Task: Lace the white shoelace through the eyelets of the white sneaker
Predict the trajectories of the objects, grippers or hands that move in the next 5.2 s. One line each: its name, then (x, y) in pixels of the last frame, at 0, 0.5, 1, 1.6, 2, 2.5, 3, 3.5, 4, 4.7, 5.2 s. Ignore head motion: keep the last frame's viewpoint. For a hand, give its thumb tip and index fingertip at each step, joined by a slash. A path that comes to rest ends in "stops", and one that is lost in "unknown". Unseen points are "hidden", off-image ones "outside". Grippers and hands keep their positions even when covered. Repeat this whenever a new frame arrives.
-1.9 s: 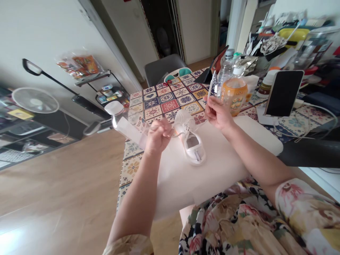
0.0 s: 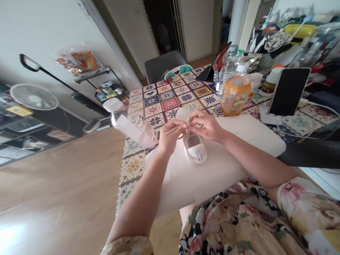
white shoelace: (188, 127) (188, 129) (188, 131) (189, 131) (187, 130) (188, 125) (188, 126) (188, 127) (189, 129) (189, 132) (191, 133)
left hand: (188, 126)/(184, 126) (167, 119)/(162, 117) (183, 133)/(182, 136) (181, 136)/(180, 137) (186, 126)/(183, 128) (191, 128)/(187, 121) (191, 128)/(187, 126) (189, 126)/(186, 125) (188, 126)/(185, 129) (184, 125)/(182, 129) (192, 136)/(188, 133)
right hand: (187, 130)/(190, 131) (212, 98)/(219, 106) (196, 132)/(199, 131) (202, 124)/(203, 127) (192, 123)/(194, 125) (187, 129)/(191, 125) (188, 125)/(189, 121) (189, 128)/(189, 122) (189, 129)/(192, 129) (195, 142)/(197, 141) (192, 133)/(198, 133)

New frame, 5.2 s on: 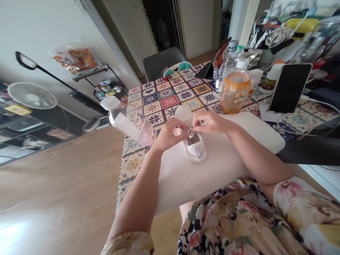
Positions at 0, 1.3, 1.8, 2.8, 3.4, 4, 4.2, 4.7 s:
white shoelace: (190, 131) (190, 127) (186, 122) (188, 125) (187, 125) (186, 121) (188, 125) (188, 128)
left hand: (191, 134)/(187, 131) (191, 132)/(186, 135) (169, 117)/(170, 127) (188, 124)/(185, 123) (188, 124)/(185, 123) (174, 114)/(172, 120) (162, 110)/(161, 119) (177, 121)/(171, 125)
right hand: (191, 131)/(197, 131) (193, 130)/(194, 130) (196, 116)/(198, 119) (188, 127)/(187, 127) (189, 128)/(188, 128) (194, 117)/(195, 118) (207, 99)/(208, 106) (208, 120)/(212, 122)

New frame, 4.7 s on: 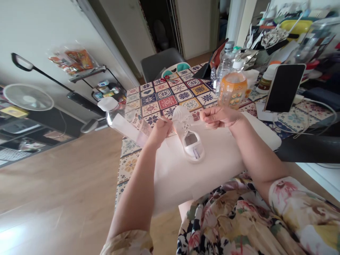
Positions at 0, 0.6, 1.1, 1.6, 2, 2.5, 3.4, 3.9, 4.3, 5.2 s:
left hand: (175, 122)/(170, 126) (182, 132)/(179, 137) (175, 134)/(175, 137) (184, 130)/(183, 129) (188, 129)/(183, 119) (189, 129)/(183, 128) (185, 125)/(182, 125) (184, 127)/(181, 126) (181, 126)/(182, 127) (188, 135)/(185, 132)
right hand: (205, 120)/(209, 122) (196, 134)/(198, 131) (196, 126)/(196, 126) (184, 125)/(182, 124) (184, 129)/(185, 125) (185, 123)/(188, 120) (186, 130)/(184, 124) (185, 128)/(188, 129) (192, 140)/(196, 139) (195, 137)/(198, 136)

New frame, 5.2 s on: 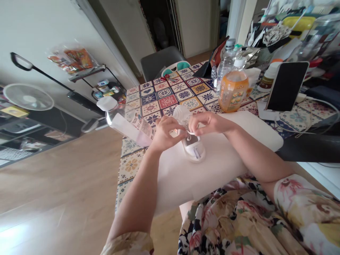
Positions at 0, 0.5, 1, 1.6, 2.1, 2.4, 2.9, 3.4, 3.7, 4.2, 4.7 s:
white shoelace: (189, 132) (188, 132) (185, 125) (187, 128) (187, 129) (185, 123) (188, 124) (188, 124) (187, 125) (185, 123) (186, 127)
left hand: (188, 135)/(186, 132) (186, 135)/(186, 134) (182, 125)/(182, 131) (165, 124)/(165, 132) (151, 122)/(145, 119) (186, 125)/(183, 123) (191, 127)/(184, 127) (188, 124)/(185, 123) (187, 123)/(182, 124) (179, 119)/(175, 123) (164, 113)/(161, 117)
right hand: (195, 137)/(199, 135) (193, 133)/(190, 131) (189, 128)/(194, 130) (211, 87)/(213, 92) (210, 90)/(209, 94) (187, 120)/(187, 121) (190, 115)/(192, 123) (189, 125)/(187, 125) (188, 129)/(186, 129) (191, 118)/(192, 118) (212, 91)/(213, 101)

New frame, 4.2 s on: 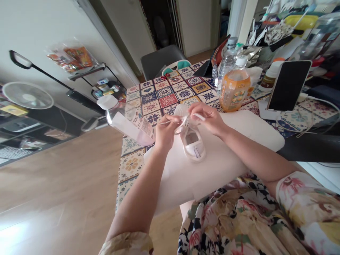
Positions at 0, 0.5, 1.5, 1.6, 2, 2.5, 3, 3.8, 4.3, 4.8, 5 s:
white shoelace: (185, 122) (187, 126) (187, 129) (187, 129) (188, 126) (186, 124) (186, 124) (185, 123) (187, 126) (186, 127) (187, 129)
left hand: (180, 118)/(175, 122) (164, 112)/(161, 117) (180, 135)/(177, 138) (180, 136)/(177, 139) (181, 131)/(181, 131) (185, 129)/(183, 127) (188, 124)/(183, 122) (188, 125)/(182, 124) (187, 124)/(185, 123) (185, 122)/(182, 127) (183, 123)/(179, 128)
right hand: (192, 117)/(193, 118) (213, 90)/(214, 100) (197, 133)/(200, 131) (199, 135)/(201, 133) (195, 122)/(193, 123) (189, 123)/(187, 120) (187, 126)/(188, 123) (186, 127)/(184, 120) (185, 129)/(187, 128) (190, 132)/(193, 132) (193, 140)/(196, 138)

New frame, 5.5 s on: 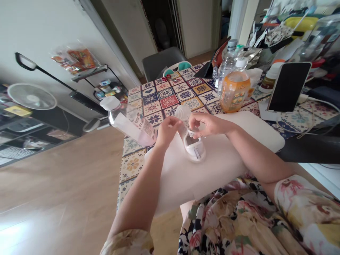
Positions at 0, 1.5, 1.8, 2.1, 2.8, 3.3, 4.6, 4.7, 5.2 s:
white shoelace: (189, 130) (188, 132) (186, 127) (185, 127) (187, 128) (187, 124) (187, 127) stops
left hand: (181, 122)/(179, 124) (191, 134)/(186, 134) (180, 125)/(180, 130) (160, 115)/(167, 123) (146, 119)/(151, 121) (189, 129)/(187, 118) (189, 124)/(183, 124) (187, 123)/(182, 124) (163, 113)/(159, 115)
right hand: (192, 138)/(194, 133) (189, 132)/(194, 131) (189, 130)/(190, 131) (190, 131)/(192, 131) (216, 90)/(213, 99) (190, 119)/(191, 121) (188, 126)/(188, 129) (189, 125)/(190, 126) (211, 94)/(216, 101)

